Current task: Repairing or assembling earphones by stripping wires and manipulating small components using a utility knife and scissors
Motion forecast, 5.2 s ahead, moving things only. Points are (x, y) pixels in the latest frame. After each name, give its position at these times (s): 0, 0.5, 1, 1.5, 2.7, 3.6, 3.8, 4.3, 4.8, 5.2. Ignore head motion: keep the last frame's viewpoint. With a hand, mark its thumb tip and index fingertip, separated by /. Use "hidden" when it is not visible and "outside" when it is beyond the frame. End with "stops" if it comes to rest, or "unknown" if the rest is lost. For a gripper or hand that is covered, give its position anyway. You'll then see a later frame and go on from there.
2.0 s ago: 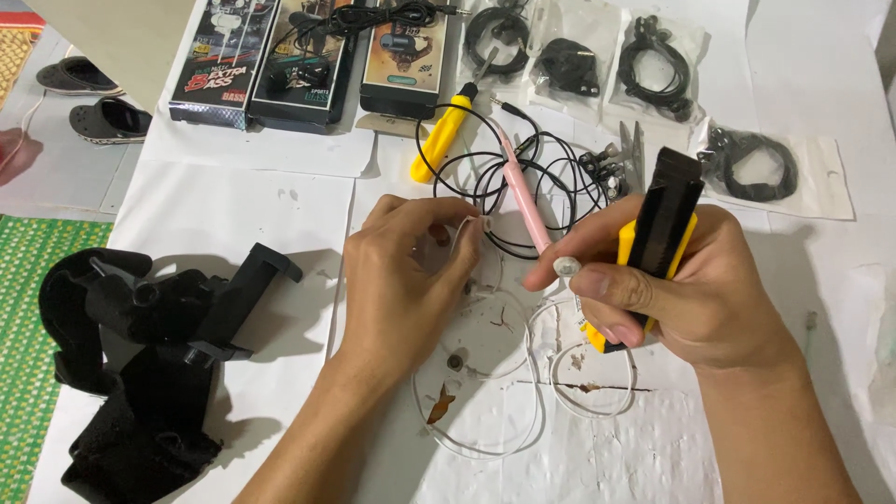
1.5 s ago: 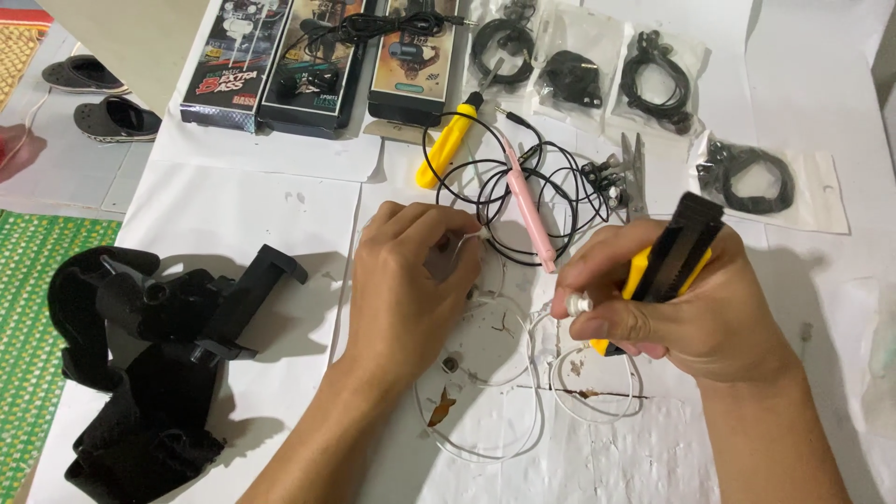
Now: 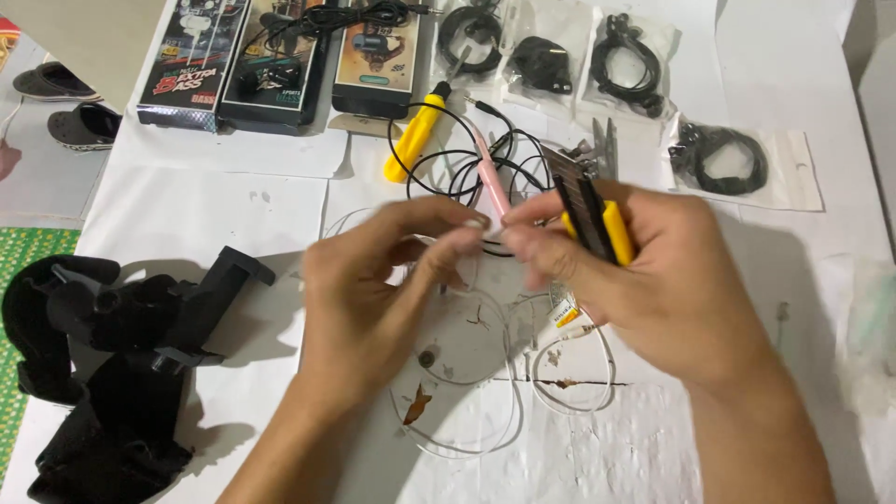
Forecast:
yellow and black utility knife: (594, 230) (563, 251) (534, 270) (538, 265) (526, 266) stops
white wired earphones: (483, 294) (471, 296) (462, 288) (460, 282) stops
left hand: (474, 242)/(473, 223) (445, 230)/(439, 210) (438, 236)/(452, 230) (439, 219)/(466, 217) (446, 232)/(452, 217) (450, 228)/(457, 193) (447, 230)/(456, 187) (454, 228)/(464, 198) (458, 234)/(462, 206) (454, 227)/(455, 188)
right hand: (519, 241)/(512, 216) (563, 239)/(518, 171) (499, 284)/(466, 208) (501, 277)/(475, 201) (480, 259)/(462, 196) (490, 260)/(465, 193) (488, 261)/(467, 189) (487, 263)/(472, 189) (482, 249)/(471, 193) (480, 261)/(474, 180)

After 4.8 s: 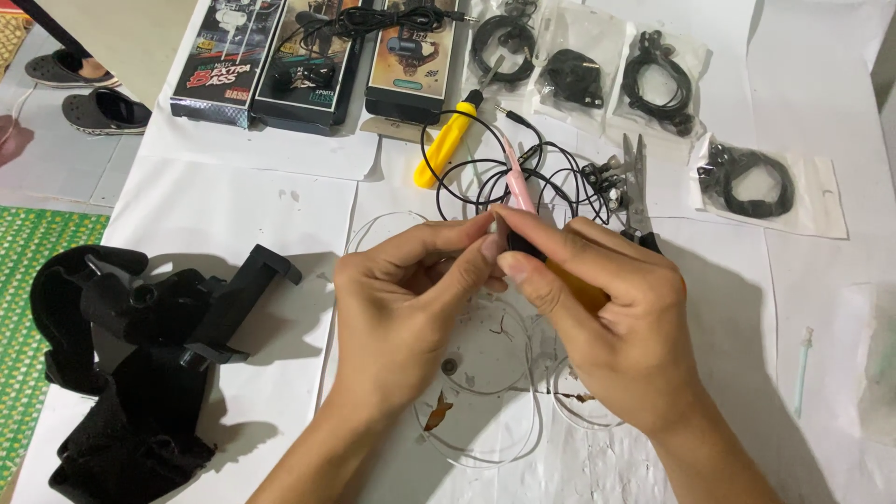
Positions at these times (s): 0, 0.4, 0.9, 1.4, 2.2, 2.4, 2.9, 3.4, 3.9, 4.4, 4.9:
yellow and black utility knife: (566, 280) (564, 279) (563, 282) (565, 284) (572, 296) (574, 316) (568, 287) (570, 291) (557, 320) (560, 317) (566, 321)
left hand: (493, 249)/(496, 220) (491, 242)/(492, 203) (492, 244)/(488, 218) (497, 250)/(494, 231) (510, 242)/(501, 240) (502, 246)/(496, 222) (487, 235)/(487, 221) (489, 243)/(484, 232) (480, 242)/(478, 244) (480, 237)/(478, 240) (490, 245)/(480, 212)
right hand: (515, 264)/(507, 208) (514, 277)/(511, 195) (516, 276)/(501, 209) (516, 276)/(505, 208) (527, 263)/(515, 194) (537, 259)/(508, 195) (521, 283)/(504, 201) (515, 273)/(502, 209) (524, 267)/(493, 200) (532, 255)/(492, 202) (532, 269)/(493, 200)

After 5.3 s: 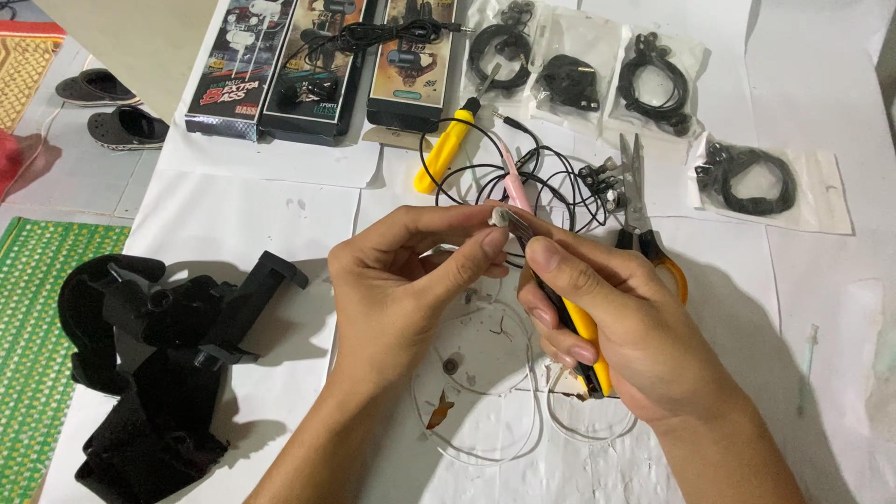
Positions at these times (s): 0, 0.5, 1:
right hand: (541, 252)/(499, 194) (546, 257)/(500, 209) (546, 270)/(504, 208)

